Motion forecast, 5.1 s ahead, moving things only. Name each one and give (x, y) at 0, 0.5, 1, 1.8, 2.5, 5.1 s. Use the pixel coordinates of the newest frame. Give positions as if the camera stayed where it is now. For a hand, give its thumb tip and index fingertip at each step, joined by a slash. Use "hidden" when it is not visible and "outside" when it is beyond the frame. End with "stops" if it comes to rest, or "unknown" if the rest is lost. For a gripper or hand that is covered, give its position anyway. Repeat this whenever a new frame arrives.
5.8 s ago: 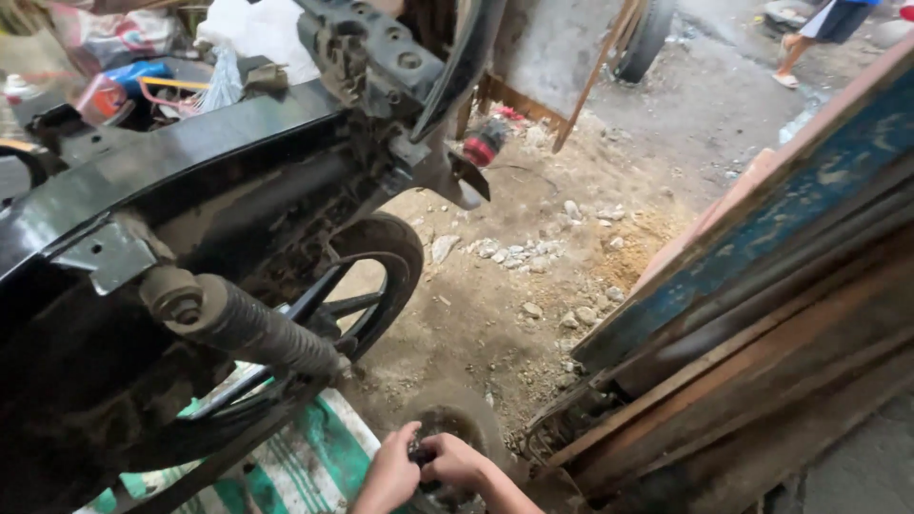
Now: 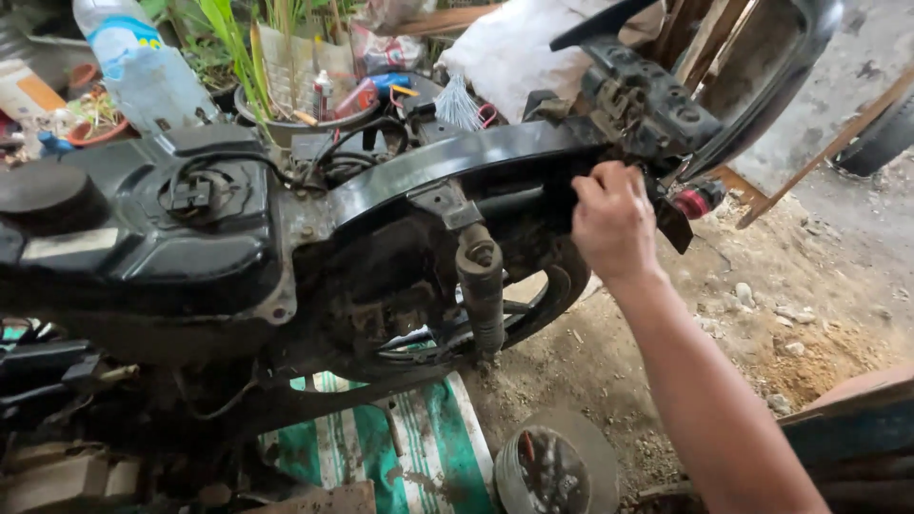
black cleaning rag: hidden (553, 197) (533, 195) (555, 294) hidden hidden
right hand: (584, 194)/(577, 184) (561, 206)/(549, 199) (540, 207)/(527, 181) (575, 304)/(557, 300) (516, 264)/(506, 263) (665, 71)/(650, 42)

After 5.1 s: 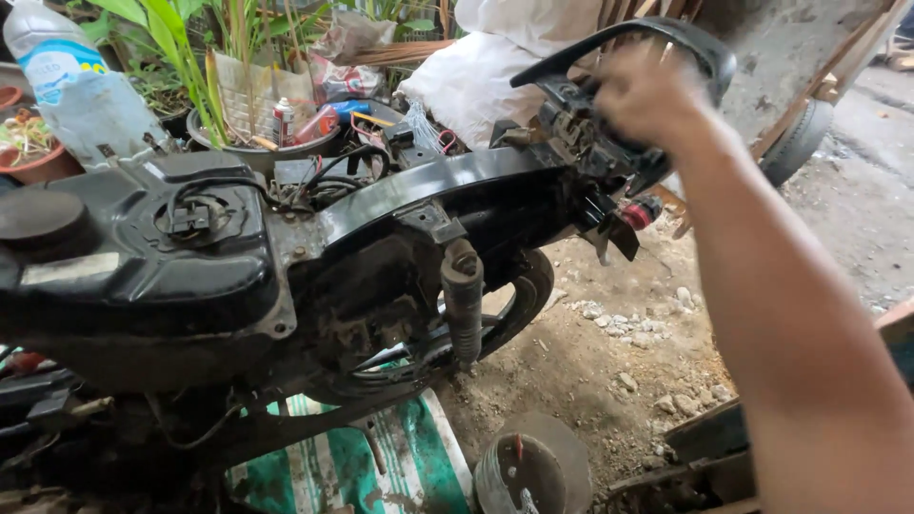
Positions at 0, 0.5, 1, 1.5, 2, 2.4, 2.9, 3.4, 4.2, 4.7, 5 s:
black cleaning rag: hidden (598, 154) (603, 265) (548, 386) (515, 459) (554, 436) (530, 469) (540, 464) hidden hidden hidden
right hand: (610, 94)/(596, 69) (639, 171)/(615, 164) (615, 295)/(602, 272) (495, 474)/(501, 478) (530, 445)/(513, 444) (575, 406)/(568, 400) (534, 454)/(535, 450) (537, 455)/(535, 456) (275, 371)/(243, 352) (375, 305)/(349, 286) (301, 344)/(272, 332)

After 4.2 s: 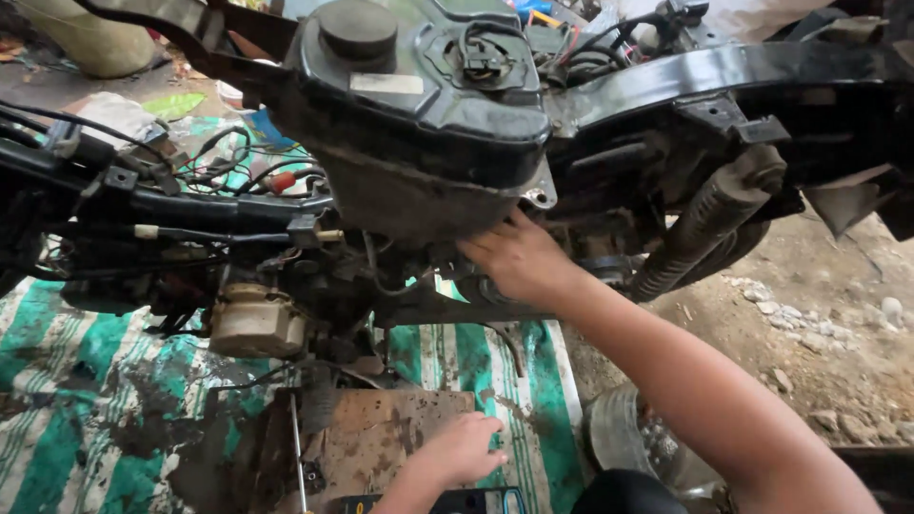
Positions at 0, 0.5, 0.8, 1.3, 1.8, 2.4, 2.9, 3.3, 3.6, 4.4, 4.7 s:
black cleaning rag: hidden hidden hidden (469, 248) (506, 318) (484, 283) (497, 286) (505, 300) (534, 285) (648, 225) (560, 251)
left hand: (497, 456)/(498, 432) (497, 454)/(492, 435) (487, 453)/(482, 435) (485, 448)/(486, 424) (483, 453)/(471, 440) (486, 448)/(484, 426) (483, 445)/(467, 432) (475, 445)/(469, 435) (481, 441)/(472, 433) (486, 440)/(478, 422) (476, 358)/(473, 350)
right hand: (486, 262)/(462, 237) (601, 226)/(582, 200) (514, 245)/(489, 226) (498, 269)/(496, 244) (522, 323)/(513, 300) (473, 307)/(468, 294) (498, 289)/(501, 273) (514, 304)/(522, 300) (517, 257)/(518, 245) (650, 245)/(649, 226) (552, 275)/(556, 243)

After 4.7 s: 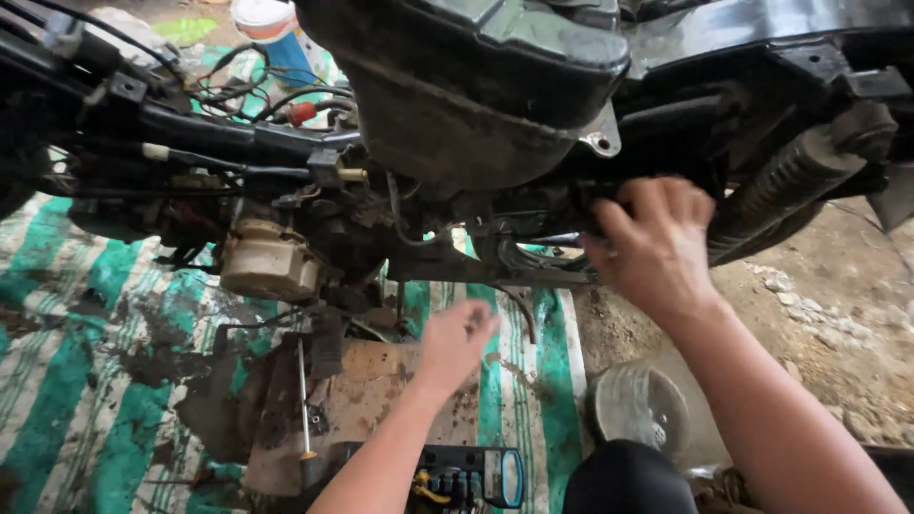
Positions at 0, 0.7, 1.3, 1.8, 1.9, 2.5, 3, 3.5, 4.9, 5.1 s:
black cleaning rag: (600, 214) hidden hidden (585, 198) (593, 245) (673, 353) hidden hidden (739, 390) (734, 399)
small black electrical module on a cable: (520, 223) (511, 231) (521, 215) (473, 314) (431, 335) (360, 279) (349, 291) (339, 302) hidden hidden
left hand: (494, 320)/(490, 311) (480, 229)/(485, 243) (487, 212)/(488, 223) (466, 277)/(462, 287) (433, 300)/(422, 298) (367, 283)/(356, 265) (435, 325)/(423, 296) (653, 392)/(664, 374) (678, 392)/(683, 389) (716, 405)/(707, 401)
right hand: (587, 239)/(597, 205) (524, 239)/(540, 192) (529, 216)/(556, 194) (584, 230)/(581, 202) (602, 233)/(602, 221) (712, 347)/(714, 327) (640, 408)/(647, 418) (651, 411)/(645, 411) (760, 384)/(778, 384) (763, 390)/(784, 389)

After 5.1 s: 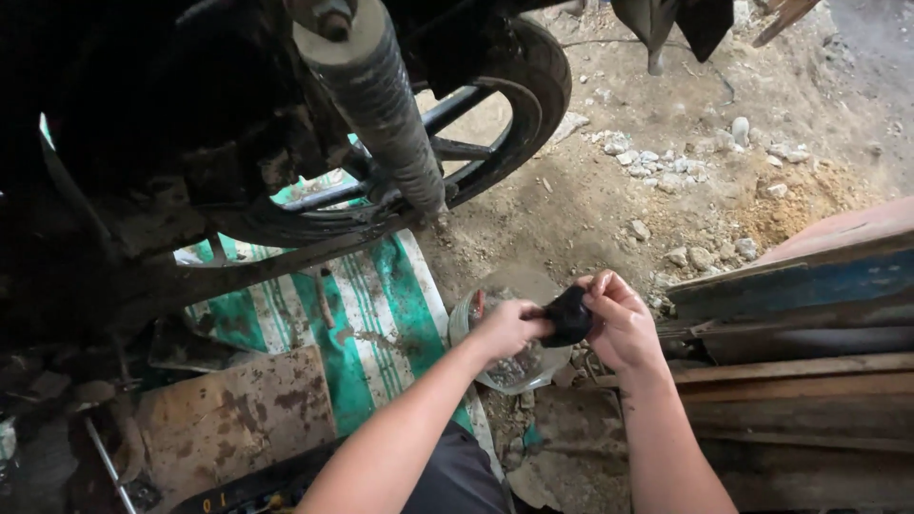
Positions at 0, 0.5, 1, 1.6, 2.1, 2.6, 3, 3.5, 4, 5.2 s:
black cleaning rag: (566, 317) (546, 323) (561, 331) (541, 335) (538, 329) (546, 310) (542, 317) (548, 327) hidden (528, 336)
left hand: (553, 329)/(551, 323) (534, 315)/(526, 311) (519, 308)/(515, 306) (547, 317)/(535, 329) (508, 293)/(513, 306) (492, 281)/(492, 292) (502, 271)/(510, 275) (512, 285)/(515, 292) (511, 320)/(507, 311) (518, 353)/(515, 316)
right hand: (585, 300)/(601, 292) (537, 348)/(552, 319) (579, 338)/(578, 291) (573, 328)/(576, 318) (571, 334)/(578, 338) (593, 312)/(612, 266) (581, 317)/(573, 277) (598, 319)/(615, 279) (505, 332)/(503, 329) (538, 334)/(527, 322)

